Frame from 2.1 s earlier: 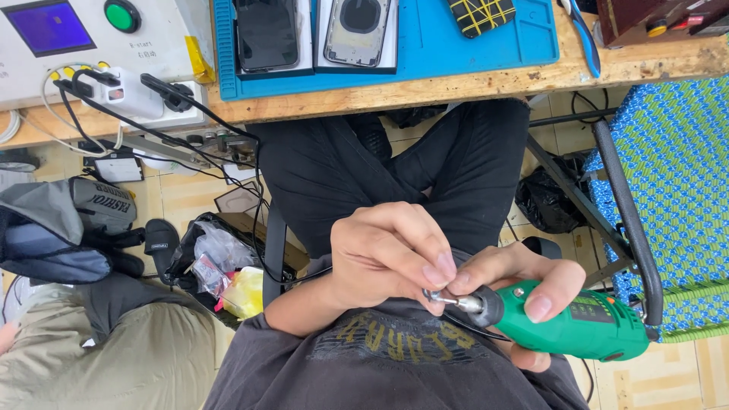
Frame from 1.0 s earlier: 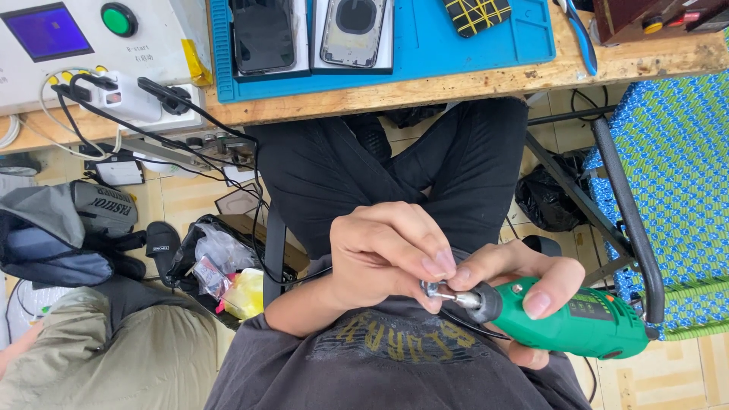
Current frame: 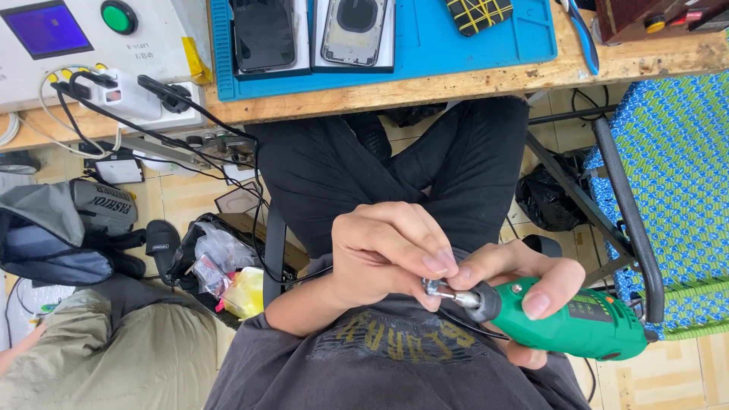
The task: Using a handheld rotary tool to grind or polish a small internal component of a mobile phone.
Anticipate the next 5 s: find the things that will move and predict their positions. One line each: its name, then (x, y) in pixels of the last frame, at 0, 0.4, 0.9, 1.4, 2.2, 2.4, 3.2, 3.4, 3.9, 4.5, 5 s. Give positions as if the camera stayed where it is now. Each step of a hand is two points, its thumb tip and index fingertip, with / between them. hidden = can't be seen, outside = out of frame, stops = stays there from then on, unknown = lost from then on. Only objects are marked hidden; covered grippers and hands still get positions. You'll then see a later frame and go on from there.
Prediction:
small metal phone component: (433, 286) (431, 288) (432, 288) (432, 290) (432, 289) (434, 289) (437, 291) (438, 291) (438, 290) (432, 270) (435, 273)
left hand: (436, 307)/(432, 272) (436, 310)/(431, 273) (435, 308)/(431, 275) (435, 308)/(435, 273) (438, 303)/(436, 272) (437, 300)/(436, 272) (440, 304)/(439, 273) (440, 303)/(440, 276) (442, 303)/(441, 273) (436, 281)/(443, 251) (440, 281)/(444, 256)

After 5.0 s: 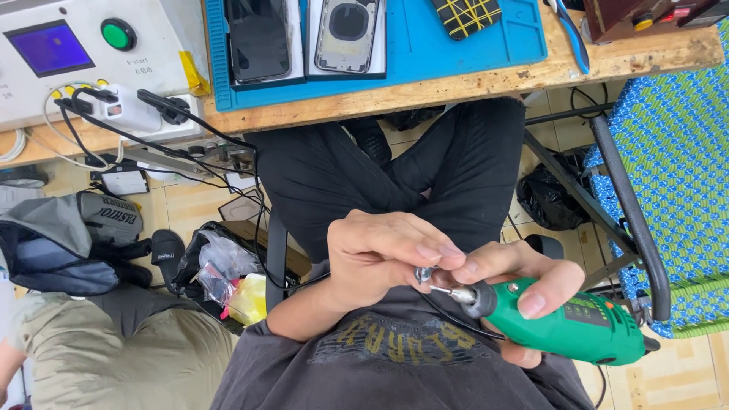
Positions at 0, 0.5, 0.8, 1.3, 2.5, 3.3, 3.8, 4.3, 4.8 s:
right hand: (522, 353)/(528, 306) (511, 349)/(521, 304) (515, 350)/(526, 302) (505, 350)/(519, 305) (520, 361)/(527, 311) (522, 362)/(529, 317) (527, 352)/(531, 304) (515, 351)/(535, 303) (509, 351)/(534, 302)

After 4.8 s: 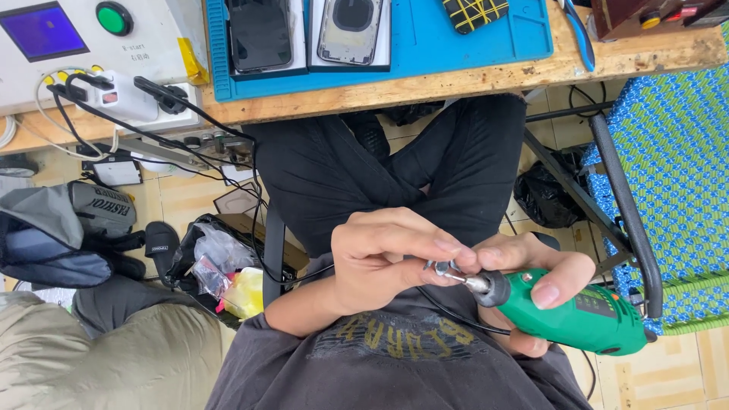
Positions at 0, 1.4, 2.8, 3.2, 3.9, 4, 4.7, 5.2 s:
left hand: (441, 275)/(449, 249) (443, 280)/(455, 253) (451, 288)/(455, 254) (453, 289)/(457, 255) (443, 279)/(444, 254) (442, 280)/(446, 254) (445, 272)/(443, 250) (444, 270)/(446, 246)
right hand: (516, 347)/(542, 298) (528, 345)/(546, 300) (532, 354)/(540, 303) (536, 352)/(549, 301) (535, 359)/(543, 301) (536, 359)/(541, 307) (529, 356)/(541, 300) (522, 354)/(540, 301)

